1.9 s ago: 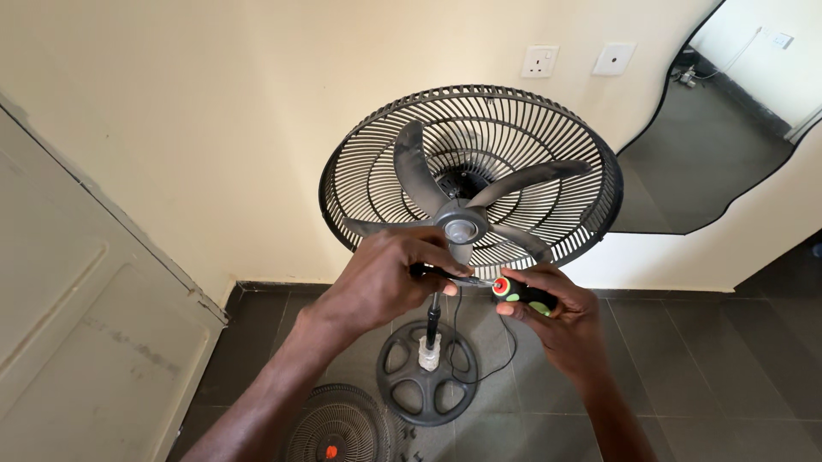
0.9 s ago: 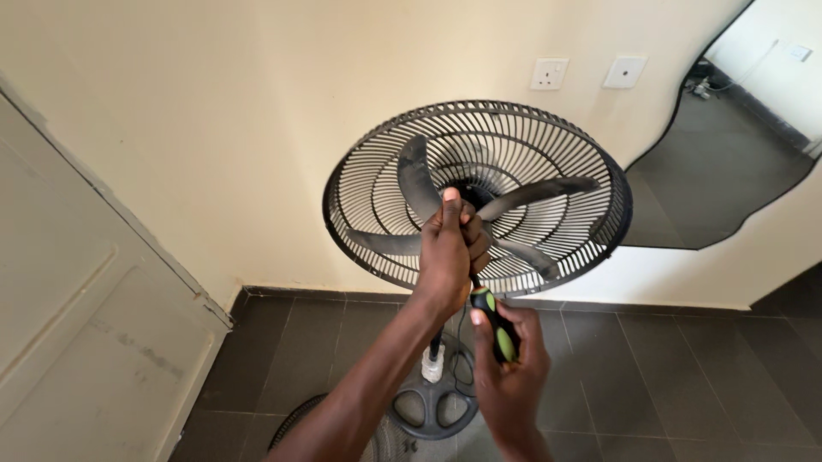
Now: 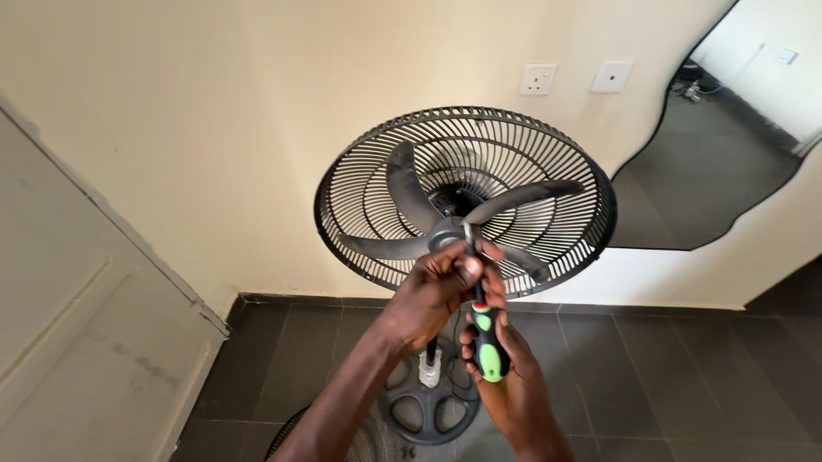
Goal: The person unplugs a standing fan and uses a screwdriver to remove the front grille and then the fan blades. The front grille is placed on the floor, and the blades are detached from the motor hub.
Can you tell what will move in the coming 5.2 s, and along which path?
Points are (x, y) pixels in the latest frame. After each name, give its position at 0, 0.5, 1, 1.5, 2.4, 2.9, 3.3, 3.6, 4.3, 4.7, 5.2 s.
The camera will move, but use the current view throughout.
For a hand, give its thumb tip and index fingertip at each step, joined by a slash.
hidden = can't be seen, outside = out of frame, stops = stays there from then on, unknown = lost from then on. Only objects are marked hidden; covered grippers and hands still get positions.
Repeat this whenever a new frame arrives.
green and black screwdriver: (487, 336) (475, 347) (493, 301) (498, 268) (495, 257) (486, 257) (480, 254) (482, 254) (477, 251) (477, 261) (481, 255)
black standing fan with rear grille: (456, 200) (456, 200) (456, 200) (470, 204) (475, 203) (474, 203) (471, 204) (470, 205) (467, 206) (463, 211) (463, 213)
left hand: (481, 263)/(499, 259) (477, 274)/(486, 266) (459, 128)/(435, 78) (460, 170)/(451, 132) (444, 168)/(453, 125) (439, 167)/(452, 124) (433, 165)/(451, 132) stops
right hand: (507, 325)/(478, 320) (485, 340)/(472, 327) (479, 300)/(489, 283) (487, 269)/(505, 255) (485, 256)/(500, 238) (477, 260)/(491, 245) (473, 251)/(484, 246) (479, 247)/(486, 244) (471, 249)/(486, 243) (481, 259)/(488, 239) (487, 247)/(497, 249)

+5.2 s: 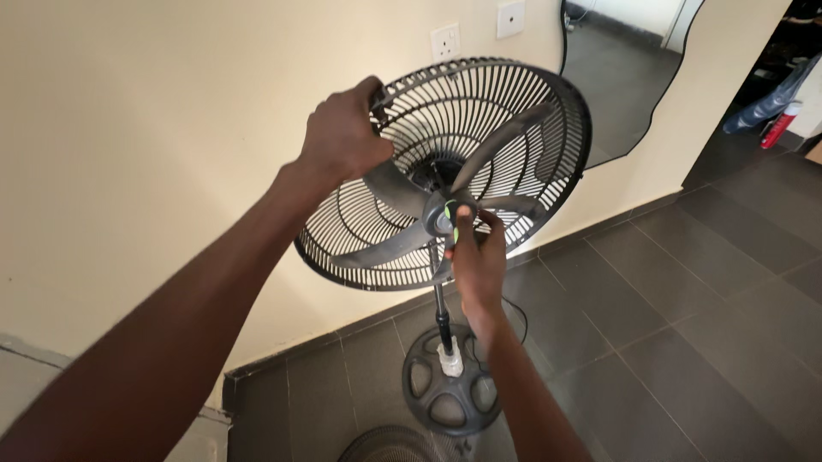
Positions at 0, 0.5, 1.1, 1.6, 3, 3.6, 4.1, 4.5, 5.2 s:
green and black screwdriver: (457, 222) (458, 225) (457, 221) (457, 224) (449, 230) (453, 238) (452, 240) (453, 248) (508, 345)
black standing fan with rear grille: (441, 173) (438, 171) (437, 175) (435, 175) (432, 175) (434, 178) (434, 178) (435, 180) (428, 190)
left hand: (376, 146)/(377, 105) (379, 144)/(378, 99) (376, 148)/(378, 101) (373, 148)/(375, 104) (373, 153)/(374, 103) (370, 155)/(375, 109) (372, 155)/(374, 111) (371, 156)/(372, 112) (428, 230)/(426, 218)
right hand: (462, 210)/(469, 210) (468, 212)/(458, 205) (456, 216)/(444, 224) (447, 227)/(457, 201) (457, 218)/(465, 223) (460, 224)/(440, 227) (461, 229)/(451, 234) (450, 242)/(456, 231) (523, 351)/(505, 315)

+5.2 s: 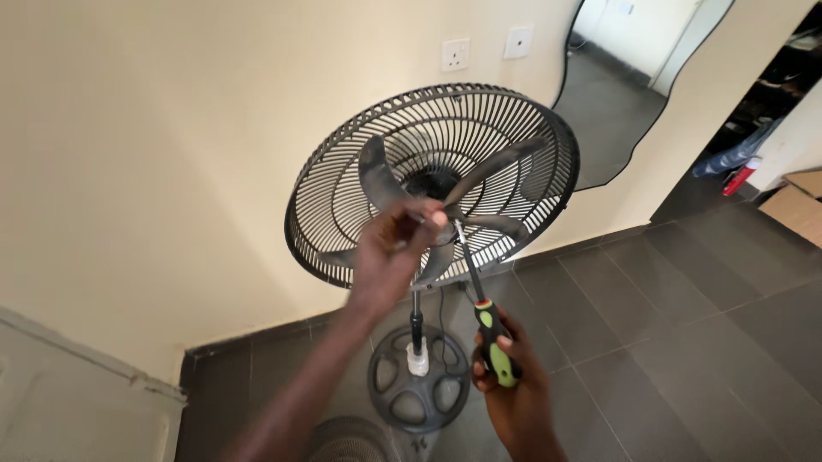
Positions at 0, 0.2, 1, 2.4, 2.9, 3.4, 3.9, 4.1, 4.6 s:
green and black screwdriver: (493, 336) (506, 357) (539, 383) (531, 268) (514, 255) (500, 253) (497, 247) (493, 248) (491, 256)
grey five-blade fan rotor: (429, 218) (429, 218) (429, 218) (442, 231) (432, 228) (442, 231) stops
black standing fan with rear grille: (432, 185) (432, 185) (432, 185) (443, 195) (443, 194) (453, 205) stops
left hand: (440, 225)/(438, 214) (452, 242)/(470, 240) (469, 281)/(481, 282) (394, 217)/(380, 222) (384, 210)/(369, 220) (398, 205)/(384, 210) stops
right hand: (507, 342)/(492, 311) (523, 358)/(499, 329) (552, 380)/(524, 358) (533, 268)/(527, 256) (513, 252)/(514, 239) (499, 252)/(498, 246) (497, 245)/(498, 246) (493, 245)/(494, 247) (490, 253)/(492, 249)

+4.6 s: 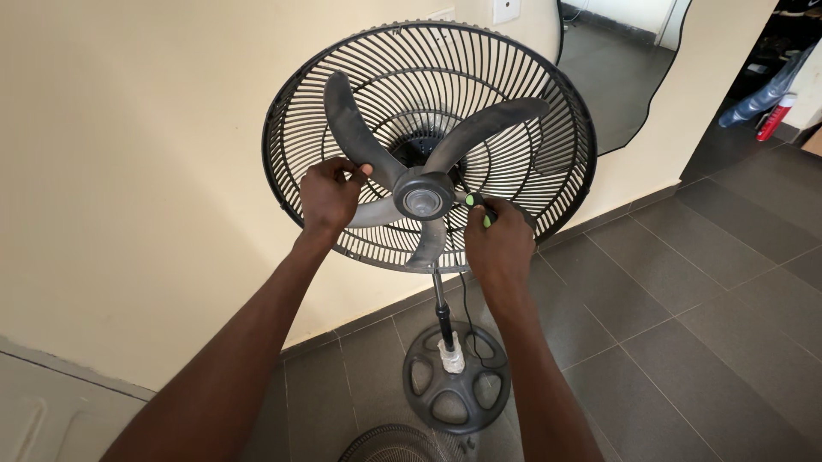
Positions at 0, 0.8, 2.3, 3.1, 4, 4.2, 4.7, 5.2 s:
green and black screwdriver: (482, 209) (476, 210) (472, 213) (471, 216) (475, 221) (478, 223) (476, 230) (457, 287)
left hand: (370, 168)/(356, 176) (370, 168)/(357, 176) (373, 169)/(359, 175) (375, 87)/outside (447, 154)/(453, 35) (441, 151)/(430, 31) (397, 156)/(411, 76) (410, 164)/(356, 137)
right hand: (479, 205)/(483, 202) (474, 204)/(482, 206) (471, 207)/(476, 209) (471, 213)/(473, 212) (475, 216)/(475, 217) (477, 219)/(478, 216) (475, 226)/(478, 223) (469, 272)/(460, 267)

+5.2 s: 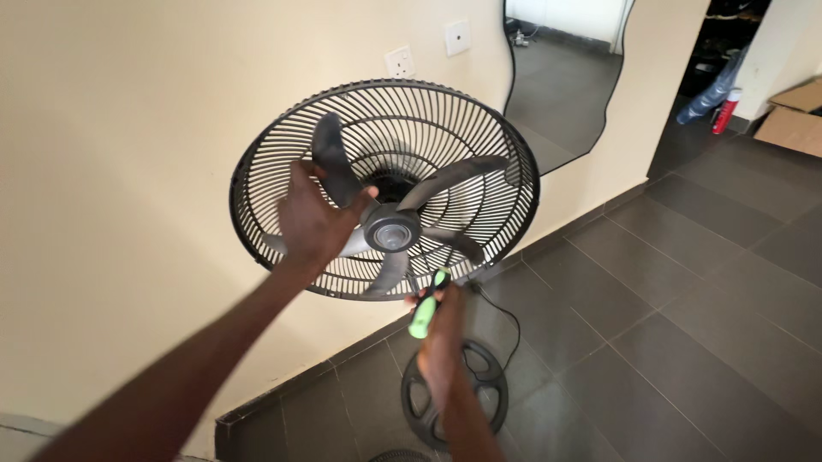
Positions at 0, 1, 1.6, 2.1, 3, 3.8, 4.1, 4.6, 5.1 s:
green and black screwdriver: (430, 302) (409, 245) (394, 241) (414, 244) (448, 256) (394, 259) (397, 255) (403, 251) (404, 252)
grey five-blade fan rotor: (390, 227) (390, 222) (391, 222) (396, 225) (375, 238) (383, 233) stops
round grey hub cap: (392, 236) (382, 230) (377, 229) (394, 233) (369, 245) (383, 240) stops
black standing fan with rear grille: (388, 189) (385, 180) (373, 178) (373, 187) (365, 194) stops
left hand: (372, 189)/(320, 169) (378, 213)/(360, 215) (377, 218)/(359, 224) (383, 223)/(359, 237) (345, 238)/(339, 243) (362, 235)/(346, 238) (363, 233)/(349, 232) (366, 236)/(346, 246) (366, 234)/(349, 245)
right hand: (440, 286)/(432, 282) (385, 225)/(397, 229) (374, 238)/(394, 226) (395, 233)/(404, 231) (444, 246)/(459, 234) (371, 243)/(391, 240) (374, 244)/(387, 248) (386, 235)/(393, 245) (388, 235)/(394, 242)

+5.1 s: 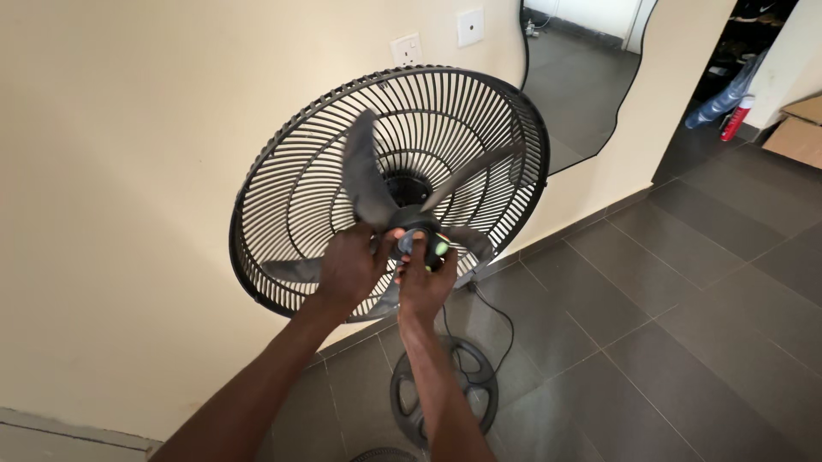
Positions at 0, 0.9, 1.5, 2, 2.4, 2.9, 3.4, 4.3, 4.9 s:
green and black screwdriver: (437, 254) (429, 267) (437, 262) (446, 258) (444, 259) (445, 257) (451, 262) (441, 258) (439, 289)
round grey hub cap: (411, 241) (415, 240) (411, 242) (410, 241) (418, 241) (416, 245) (415, 245) (413, 244) (433, 258)
right hand: (421, 235)/(425, 242) (427, 236)/(417, 251) (418, 244)/(413, 259) (425, 237)/(423, 256) (412, 246)/(437, 245) (412, 244)/(427, 248) (417, 249)/(435, 257) (410, 244)/(427, 249) (443, 257)/(434, 261)

